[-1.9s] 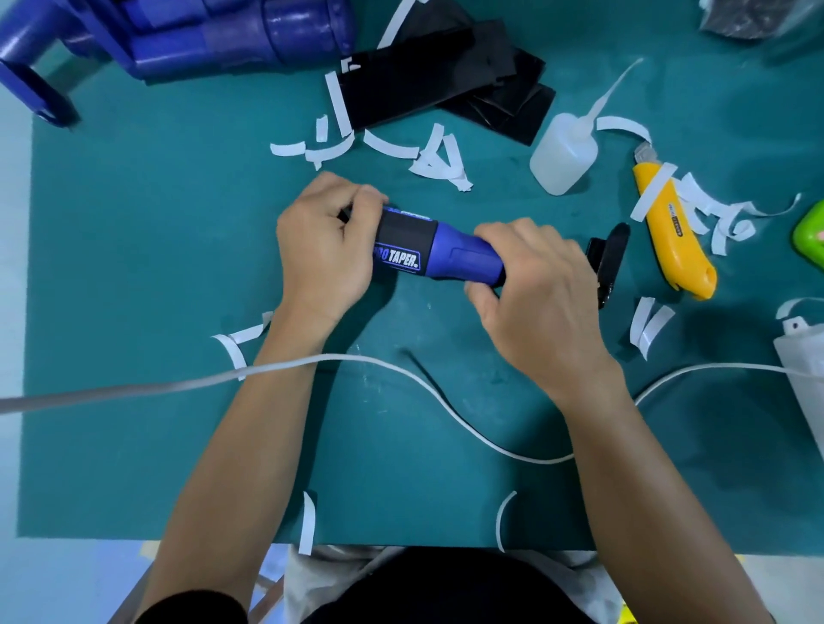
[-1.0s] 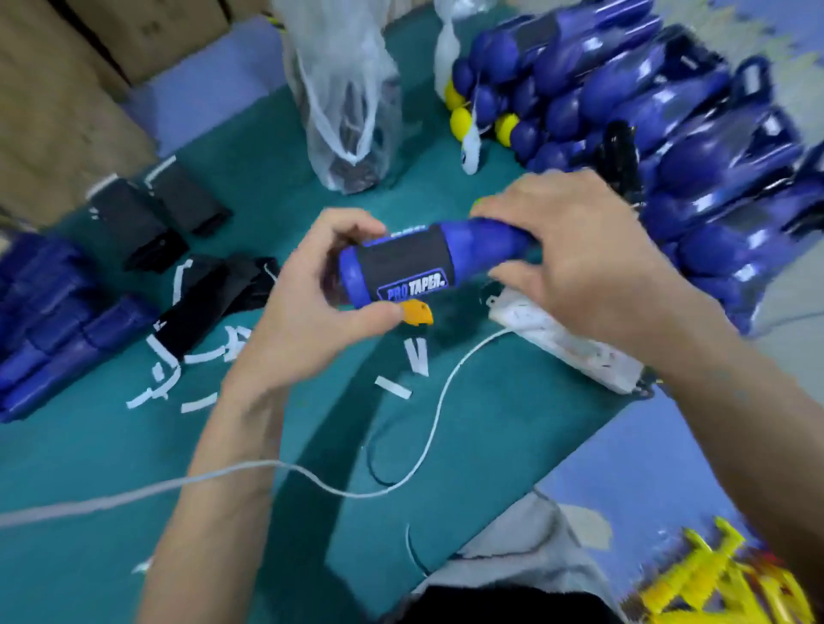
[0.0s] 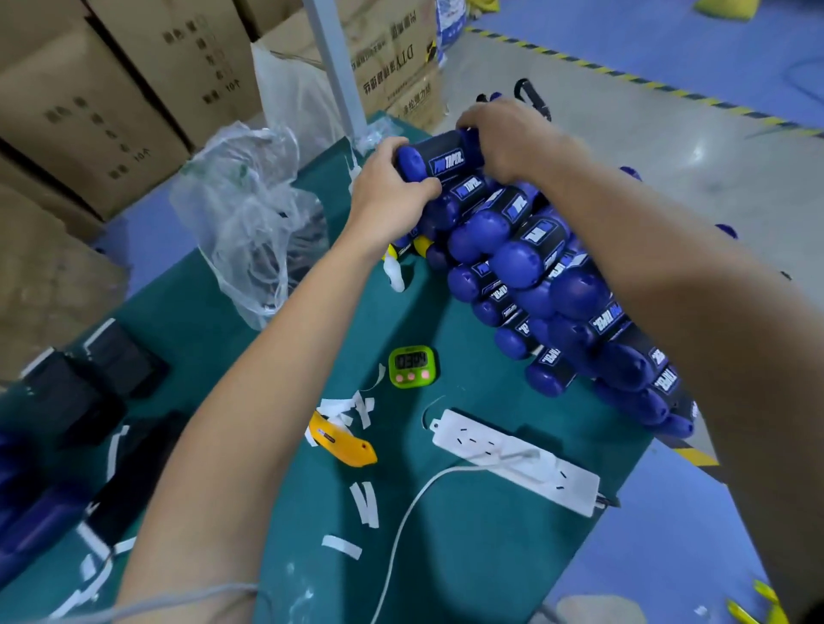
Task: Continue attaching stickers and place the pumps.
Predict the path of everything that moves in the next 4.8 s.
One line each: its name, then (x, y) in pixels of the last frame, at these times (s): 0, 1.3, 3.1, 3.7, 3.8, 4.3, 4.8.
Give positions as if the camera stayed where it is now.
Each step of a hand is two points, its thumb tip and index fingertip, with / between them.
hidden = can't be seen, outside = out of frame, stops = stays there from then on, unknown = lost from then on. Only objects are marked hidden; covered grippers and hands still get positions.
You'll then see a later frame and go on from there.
blue pump with black shaft and logo sticker: (460, 149) (445, 160) (251, 368) outside outside outside outside
plain blue pump: (36, 530) (36, 530) (36, 530) (36, 530) (36, 530) (6, 559) (62, 528)
left hand: (436, 184)/(414, 143) (407, 202)/(404, 158) (191, 452)/(164, 389) outside outside outside outside
right hand: (493, 166)/(467, 139) (479, 162)/(445, 142) unknown

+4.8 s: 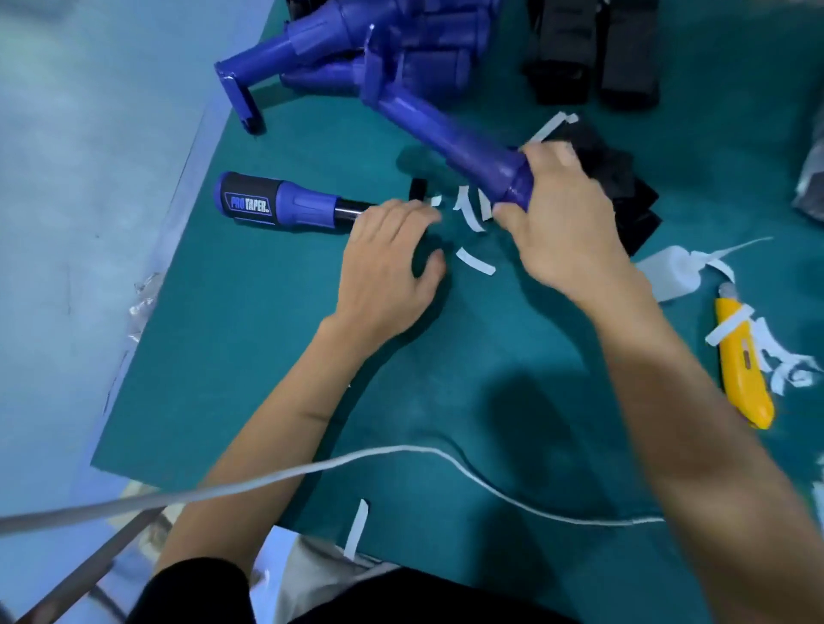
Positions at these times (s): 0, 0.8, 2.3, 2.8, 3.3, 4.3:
plain blue pump: (451, 139) (529, 328) (519, 295) stops
white glue bottle with long nozzle: (669, 273) (669, 273) (749, 320) (799, 334) (750, 331) (738, 330)
left hand: (428, 247)/(427, 213) (545, 348)/(552, 311) (561, 329)/(553, 276) stops
right hand: (497, 210)/(517, 163) (600, 362)/(608, 339) (718, 338)/(725, 333) (727, 317)/(715, 333) (677, 302)/(699, 314) (655, 303)/(697, 317)

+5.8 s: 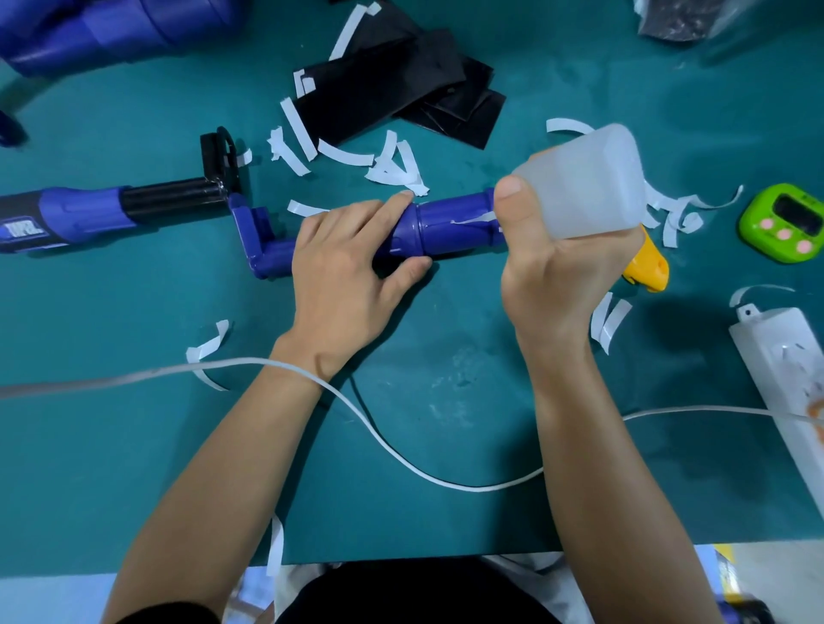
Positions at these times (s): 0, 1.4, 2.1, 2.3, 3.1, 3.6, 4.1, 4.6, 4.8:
plain blue pump: (397, 234) (398, 235) (397, 236) (396, 235) (394, 235) (392, 236) (389, 235) (378, 226) (378, 226)
white glue bottle with long nozzle: (579, 185) (598, 188) (639, 182) (693, 160) (590, 149) (553, 145) stops
black ProTaper sticker: (377, 82) (377, 82) (377, 82) (377, 82) (377, 82) (349, 93) (322, 30) (438, 315) (443, 323)
left hand: (422, 253)/(397, 197) (423, 252)/(398, 197) (422, 252)/(397, 197) (425, 253)/(398, 197) (405, 253)/(393, 199) (392, 248)/(383, 199) (381, 244)/(377, 203) (373, 250)/(391, 244) (393, 258)/(405, 248)
right hand: (505, 177)/(531, 191) (523, 181)/(546, 187) (561, 168)/(587, 183) (614, 160)/(599, 180) (519, 163)/(520, 132) (375, 87)/(343, 81) (350, 1)/(353, 19) (454, 296)/(440, 301) (453, 282)/(457, 272)

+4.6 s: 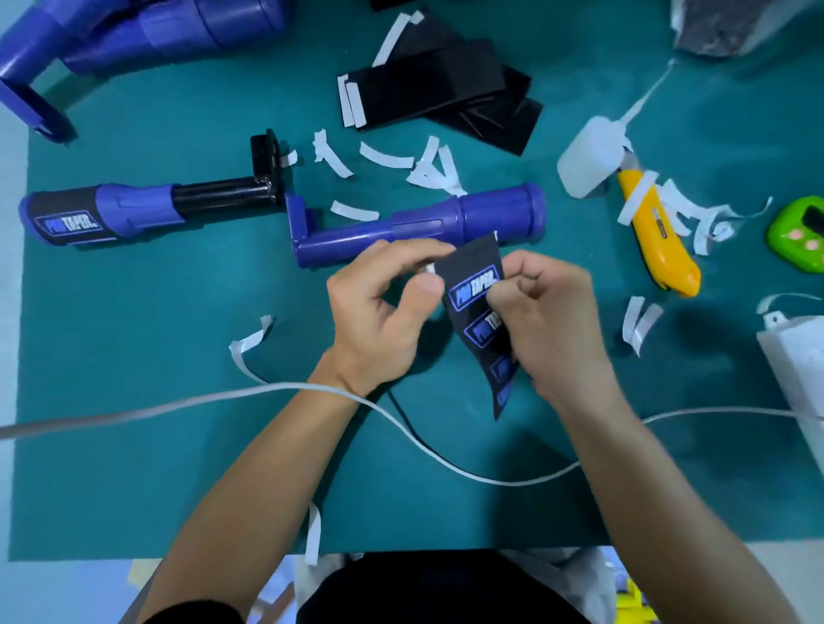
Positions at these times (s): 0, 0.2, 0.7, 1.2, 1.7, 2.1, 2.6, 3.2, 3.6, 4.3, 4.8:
black ProTaper sticker: (482, 315) (483, 323) (485, 300) (496, 318) (481, 337) (470, 341) (466, 345) (475, 341) (476, 344) (477, 342) (474, 350)
left hand: (428, 251)/(442, 247) (438, 259)/(452, 250) (488, 295)/(473, 273) (462, 272)/(466, 245) (462, 268)/(461, 260) (457, 272)/(457, 275) (441, 273)/(451, 279) (458, 265)/(455, 269) (448, 267)/(450, 279) (441, 274)/(453, 275) (438, 272)/(448, 281)
right hand: (497, 297)/(483, 302) (494, 284)/(499, 275) (462, 299)/(467, 280) (500, 279)/(493, 278) (487, 280)/(479, 274) (492, 286)/(475, 304) (484, 288)/(468, 300) (488, 293)/(475, 298) (479, 298)/(468, 304) (480, 291)/(466, 288) (478, 290)/(463, 299)

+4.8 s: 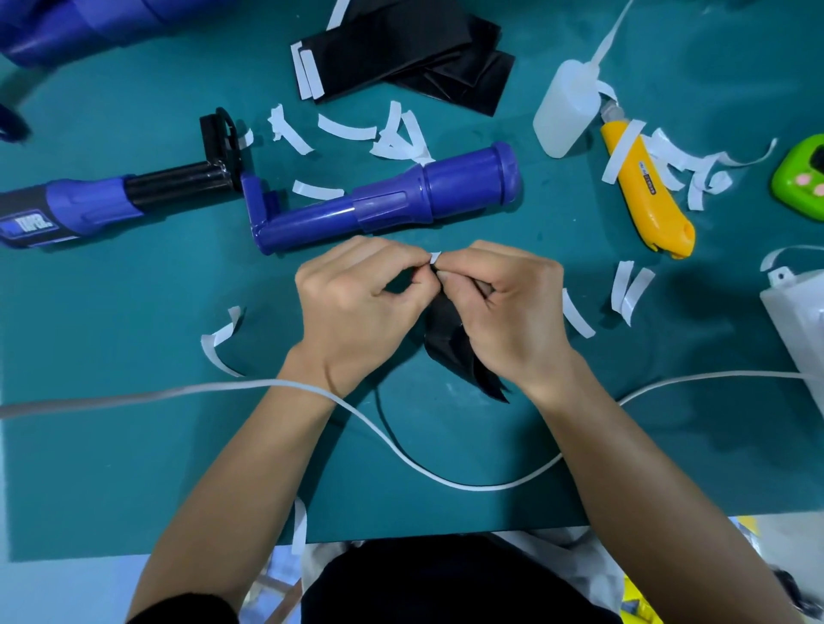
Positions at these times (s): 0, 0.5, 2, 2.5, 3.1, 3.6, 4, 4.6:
black ProTaper sticker: (449, 329) (455, 314) (471, 317) (457, 334) (450, 334) (424, 311) (431, 313) (420, 330)
left hand: (403, 249)/(414, 258) (416, 246)/(424, 237) (436, 264)/(435, 232) (433, 267)/(442, 259) (448, 272)/(452, 263) (404, 241)/(415, 237) (407, 244)/(412, 205) (423, 256)/(434, 246)
right hand: (448, 265)/(433, 275) (452, 263)/(439, 261) (460, 250)/(456, 249) (462, 251)/(452, 252) (459, 261)/(468, 284) (465, 260)/(477, 270) (468, 249)/(469, 253) (465, 254)/(465, 253)

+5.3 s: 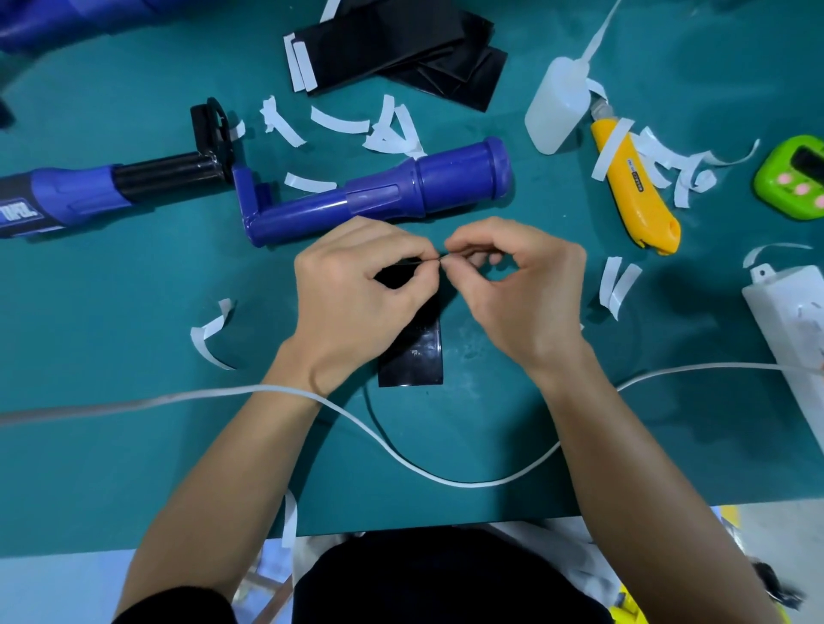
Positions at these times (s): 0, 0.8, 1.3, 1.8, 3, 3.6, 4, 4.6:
left hand: (418, 250)/(426, 255) (415, 268)/(429, 268) (421, 263)/(434, 262) (414, 245)/(420, 242) (423, 256)/(429, 255) stops
right hand: (451, 256)/(450, 253) (442, 272)/(445, 280) (435, 268)/(439, 283) (474, 245)/(466, 246) (553, 275)/(602, 266) (570, 280)/(565, 293) (562, 276)/(590, 279) (585, 308)/(573, 282)

